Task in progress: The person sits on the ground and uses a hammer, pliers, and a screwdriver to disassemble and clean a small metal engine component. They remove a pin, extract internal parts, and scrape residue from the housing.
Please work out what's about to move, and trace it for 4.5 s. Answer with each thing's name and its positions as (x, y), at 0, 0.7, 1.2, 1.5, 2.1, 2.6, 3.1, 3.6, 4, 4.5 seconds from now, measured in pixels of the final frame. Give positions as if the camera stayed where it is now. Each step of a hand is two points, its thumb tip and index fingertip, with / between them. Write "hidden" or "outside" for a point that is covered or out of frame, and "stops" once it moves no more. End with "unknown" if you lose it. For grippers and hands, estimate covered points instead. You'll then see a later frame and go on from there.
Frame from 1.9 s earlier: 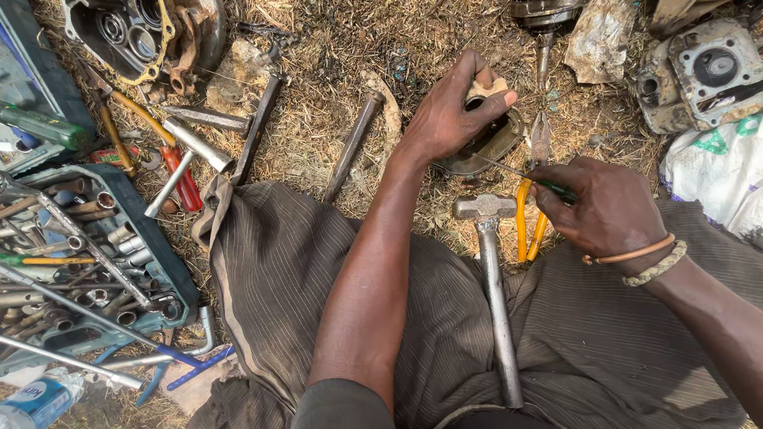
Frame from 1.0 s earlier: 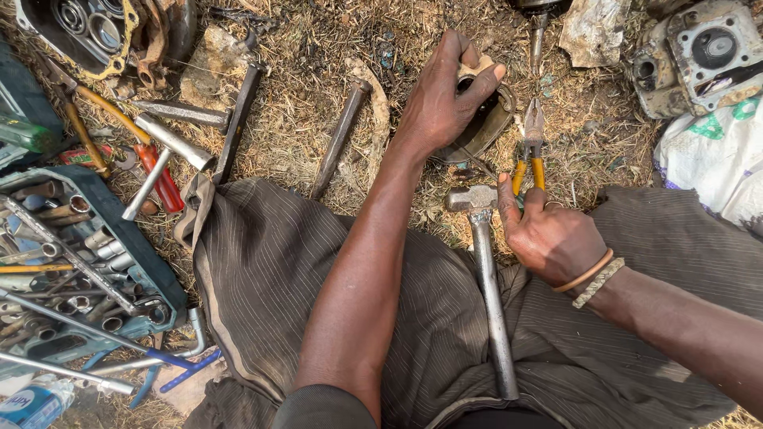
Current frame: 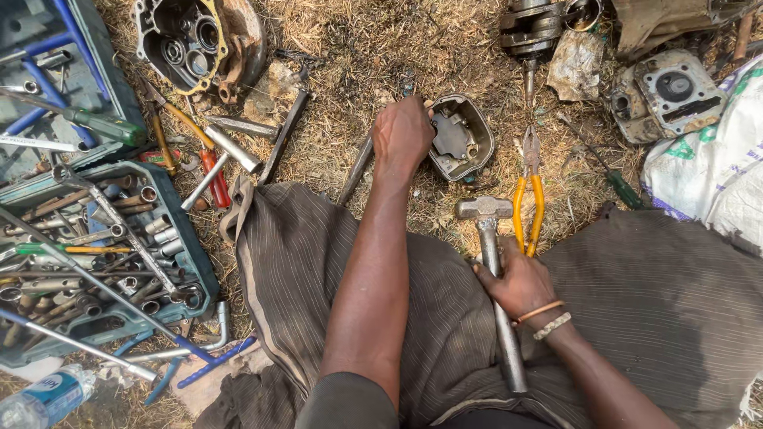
steel hammer: (495, 272) (517, 260) (503, 271) (501, 271) (501, 268) (500, 265) (527, 253) (514, 143) (629, 166) (658, 162)
steel chisel: (356, 170) (370, 145) (372, 100) (430, 85) (444, 95) (451, 97) (462, 92) (474, 90) (483, 88) (499, 95)
left hand: (420, 111)/(419, 123) (360, 135)/(338, 140) (381, 111)/(371, 108) (459, 71)/(454, 79) (479, 79)/(452, 110) (482, 86)/(467, 110) (488, 89)/(486, 94) (494, 98)/(495, 87) (511, 80)/(509, 93) (529, 92)/(515, 109)
right hand: (476, 269)/(498, 245) (517, 257)/(502, 243) (482, 269)/(480, 255) (477, 272)/(474, 253) (476, 273)/(474, 259) (478, 271)/(476, 258) (510, 257)/(512, 260) (513, 156)/(517, 129) (610, 195)/(611, 175) (642, 199)/(648, 170)

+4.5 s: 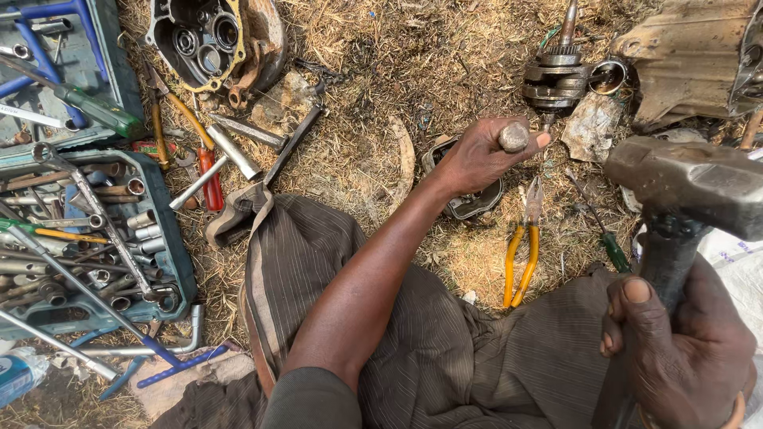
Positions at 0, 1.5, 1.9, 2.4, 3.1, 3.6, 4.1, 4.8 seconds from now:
steel hammer: (663, 262) (633, 324) (646, 326) (720, 349) (519, 282) (482, 288) (494, 327) (494, 327)
steel chisel: (510, 141) (525, 191) (530, 201) (535, 209) (479, 160) (397, 170) (336, 178) (336, 178)
left hand: (541, 147)/(524, 159) (552, 203)/(535, 212) (555, 214)/(532, 222) (551, 227)/(540, 228) (518, 159)/(492, 179) (353, 137)/(352, 142) (335, 77)/(329, 90) (202, 363)/(203, 354)
right hand: (639, 287)/(648, 257) (612, 336)/(610, 304) (623, 340)/(624, 307) (686, 354)/(692, 321) (502, 298)/(506, 282) (486, 319)/(492, 285) (523, 294)/(528, 276) (547, 249)/(550, 239)

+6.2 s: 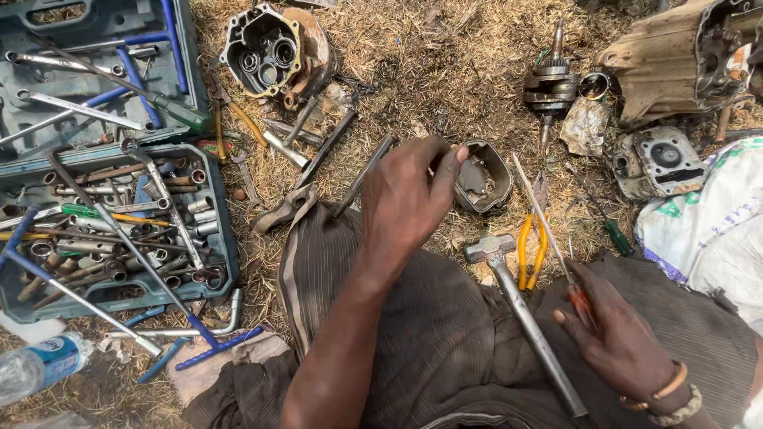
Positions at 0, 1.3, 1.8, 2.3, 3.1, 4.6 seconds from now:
steel chisel: (364, 175) (364, 175) (364, 175) (364, 175) (355, 188) (544, 215)
small metal engine cover: (482, 179) (491, 191) (491, 193) (490, 191) (477, 188) (477, 188)
long red-handled screwdriver: (563, 265) (576, 218) (551, 209) (553, 208) hidden (571, 170)
left hand: (454, 156)/(442, 167) (478, 162)/(464, 164) (468, 169)/(465, 180) (469, 165)/(463, 185) (392, 142)/(390, 145) (572, 230)/(572, 230)
right hand: (550, 311)/(570, 259) (613, 255)/(616, 222) (620, 273)/(614, 245) (592, 233)/(599, 246) unknown

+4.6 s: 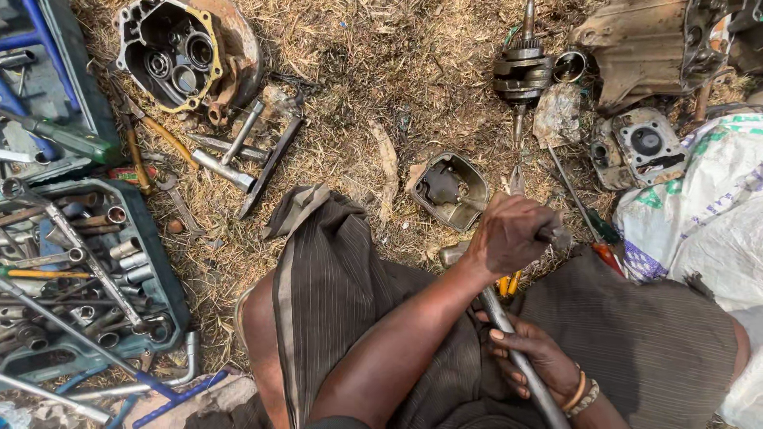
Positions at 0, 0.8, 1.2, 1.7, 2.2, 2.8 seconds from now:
steel hammer: (501, 322) (501, 318) (604, 302) (610, 308) (728, 308) hidden
steel chisel: (525, 224) (519, 221) (521, 211) (509, 217) (512, 181) (505, 160)
left hand: (552, 230)/(552, 229) (550, 226)/(555, 214) (553, 217)/(542, 216) (549, 217)/(544, 221) (552, 190)/(541, 184) (530, 160)/(541, 147)
right hand: (498, 334)/(478, 318) (505, 318)/(481, 316) (592, 326)/(583, 318) (572, 319)/(581, 331) (667, 334)/(678, 332) (716, 300)/(713, 314)

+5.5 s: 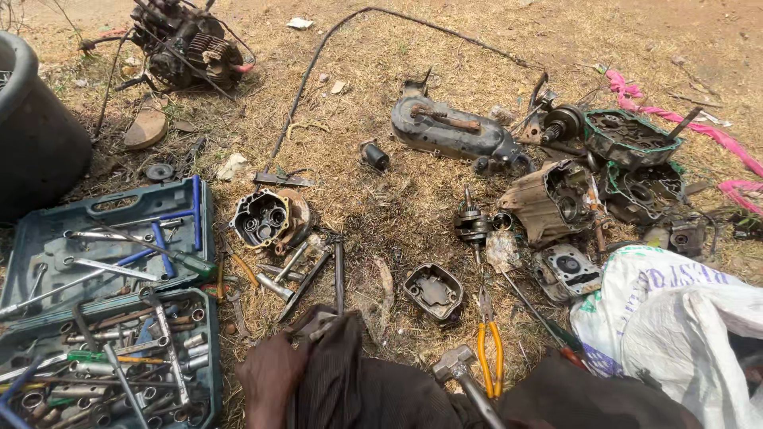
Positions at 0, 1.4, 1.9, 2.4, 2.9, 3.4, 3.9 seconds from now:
long red-handled screwdriver: (548, 327) (556, 328) (576, 356) (526, 377) (523, 363) (541, 365) (520, 352)
left hand: (312, 334)/(295, 340) (414, 293)/(407, 289) (424, 294)/(414, 277) (433, 282)/(430, 278) stops
right hand: outside/(492, 417) (565, 350)/(576, 340) (603, 395)/(600, 365) (551, 406)/(549, 381) (555, 397)/(541, 371) (568, 370)/(562, 370) (540, 365)/(527, 338)

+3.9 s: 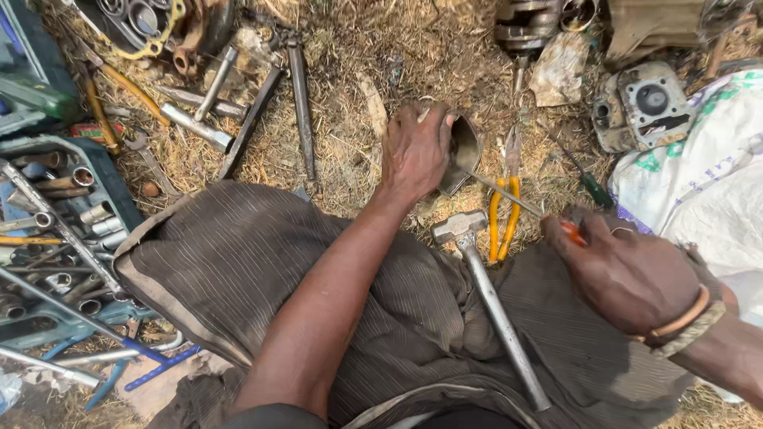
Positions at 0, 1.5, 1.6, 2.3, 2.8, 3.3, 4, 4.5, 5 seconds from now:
steel hammer: (486, 290) (478, 282) (477, 283) (483, 278) (483, 278) (482, 277) (482, 277) (519, 204) (472, 180)
steel chisel: (303, 113) (298, 96) (299, 89) (429, 96) (428, 93) (427, 97) (430, 101) (437, 113) (432, 118)
long red-handled screwdriver: (542, 214) (583, 182) stops
left hand: (445, 119)/(439, 105) (305, 87)/(294, 90) (301, 94)/(291, 93) (454, 85)/(438, 110) (454, 87)/(445, 107) (456, 91)/(446, 109) (456, 96)/(444, 116) (457, 109)/(449, 119) (459, 123)/(452, 120)
right hand: (570, 241)/(561, 205) (476, 316)/(493, 282) (473, 317)/(487, 272) (472, 275)/(453, 265) (471, 274)/(454, 266) (473, 273)/(455, 266) (478, 258)/(457, 257) (491, 223)/(511, 188) (451, 197)/(471, 162)

